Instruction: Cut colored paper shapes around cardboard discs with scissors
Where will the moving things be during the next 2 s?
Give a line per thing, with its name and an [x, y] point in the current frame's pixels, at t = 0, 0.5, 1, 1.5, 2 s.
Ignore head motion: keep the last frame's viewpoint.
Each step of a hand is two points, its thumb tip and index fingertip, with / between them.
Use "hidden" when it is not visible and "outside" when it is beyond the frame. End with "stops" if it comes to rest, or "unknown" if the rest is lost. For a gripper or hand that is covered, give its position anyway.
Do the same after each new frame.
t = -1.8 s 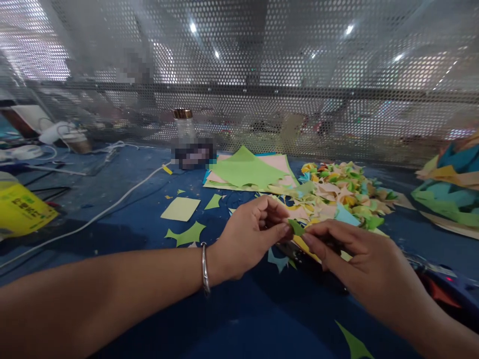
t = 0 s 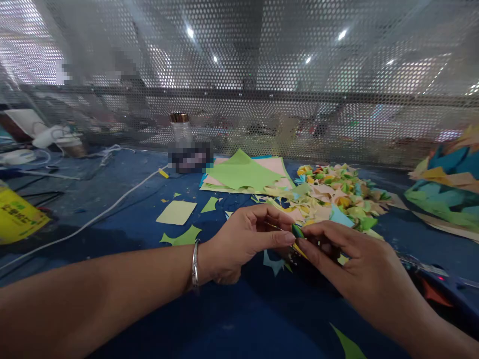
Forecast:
left hand: [307, 241]/[292, 228] [307, 251]/[296, 229] [312, 247]/[290, 231] [308, 249]/[290, 235] [287, 239]/[282, 234]

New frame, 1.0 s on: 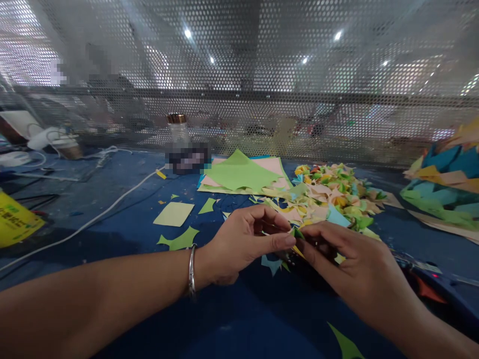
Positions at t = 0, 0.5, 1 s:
left hand: [308, 247]/[287, 231] [304, 248]/[287, 235] [284, 239]/[279, 234]

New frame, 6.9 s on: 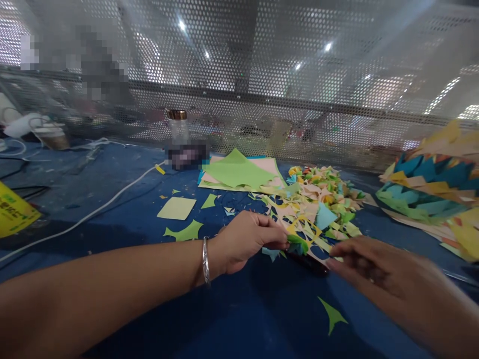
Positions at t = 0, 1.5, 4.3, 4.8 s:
dark-handled scissors: [308, 260] [307, 256] hidden [351, 237]
left hand: [291, 242]/[288, 241] [287, 257]/[274, 256] unknown
right hand: [330, 263]/[334, 262] [315, 259]/[314, 262] unknown

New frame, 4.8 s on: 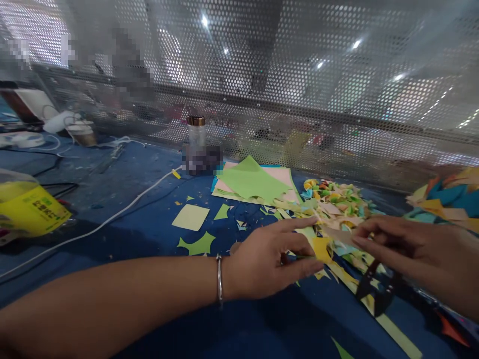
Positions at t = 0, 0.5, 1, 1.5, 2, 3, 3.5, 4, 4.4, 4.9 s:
small green paper leaf: hidden hidden hidden hidden hidden [307, 265] [301, 279] [294, 287] [290, 293] [290, 295]
dark-handled scissors: [378, 281] [340, 252] [311, 230] [335, 245] [335, 233] hidden hidden hidden hidden hidden
long pale green paper strip: [379, 314] [379, 314] [379, 314] [379, 314] [386, 272] [398, 293] stops
pink paper offcut: [337, 236] [288, 217] [268, 198] [276, 216] [266, 229] [269, 225] stops
left hand: [327, 272]/[313, 276] [294, 221]/[281, 231] [266, 191]/[262, 198] [276, 204]/[272, 212] [269, 215]/[264, 221] [313, 284]/[301, 262] [303, 225]/[287, 245] [253, 215]/[239, 230] [212, 241]/[211, 239] [205, 216]/[200, 207]

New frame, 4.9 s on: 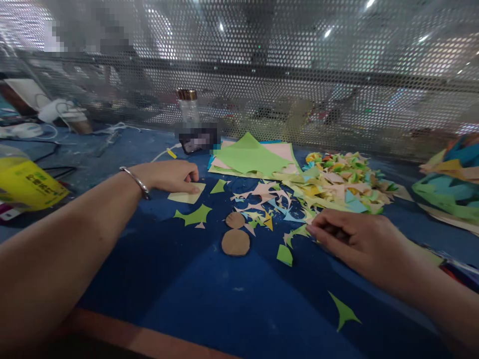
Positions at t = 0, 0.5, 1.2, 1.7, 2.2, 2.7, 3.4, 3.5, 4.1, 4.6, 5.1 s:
dark-handled scissors: hidden [356, 264] [343, 242] [334, 252] [321, 210] [313, 216] [311, 213] [311, 213] [312, 214] stops
pale yellow-green paper square: [187, 193] [189, 190] [309, 234] [310, 223] [286, 219] [282, 211] [284, 212] [284, 212] [284, 213] [284, 215] [286, 222]
left hand: [200, 190]/[196, 184] [200, 185]/[197, 190] [324, 234]/[309, 232] [310, 213]/[301, 219] [305, 223]/[296, 220] [299, 211]/[291, 207] [299, 214]/[295, 211] [300, 214]/[295, 211] [303, 215]/[296, 213] [304, 215]/[296, 216] [302, 218]/[300, 225]
right hand: [308, 229]/[317, 241] [331, 249]/[351, 259] [317, 232]/[326, 238] [304, 217]/[307, 227] [299, 214]/[303, 226] [315, 210]/[316, 235] [307, 217]/[315, 238] stops

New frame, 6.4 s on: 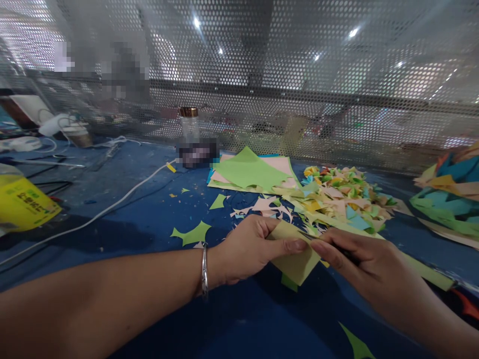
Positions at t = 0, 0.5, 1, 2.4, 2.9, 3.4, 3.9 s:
pale yellow-green paper square: [295, 253] [297, 252] [300, 257] [304, 263] [305, 268] [305, 274] [299, 278]
left hand: [328, 256]/[309, 254] [310, 246]/[306, 254] [319, 251]/[303, 260] [321, 258]/[300, 263] [326, 261]/[305, 265] [329, 267]/[300, 270] [315, 263]/[294, 266]
right hand: [311, 244]/[328, 269] [312, 243]/[334, 269] [311, 244]/[339, 272] [312, 246]/[337, 272] [309, 249]/[330, 273] [308, 249]/[327, 272] [309, 247]/[333, 273]

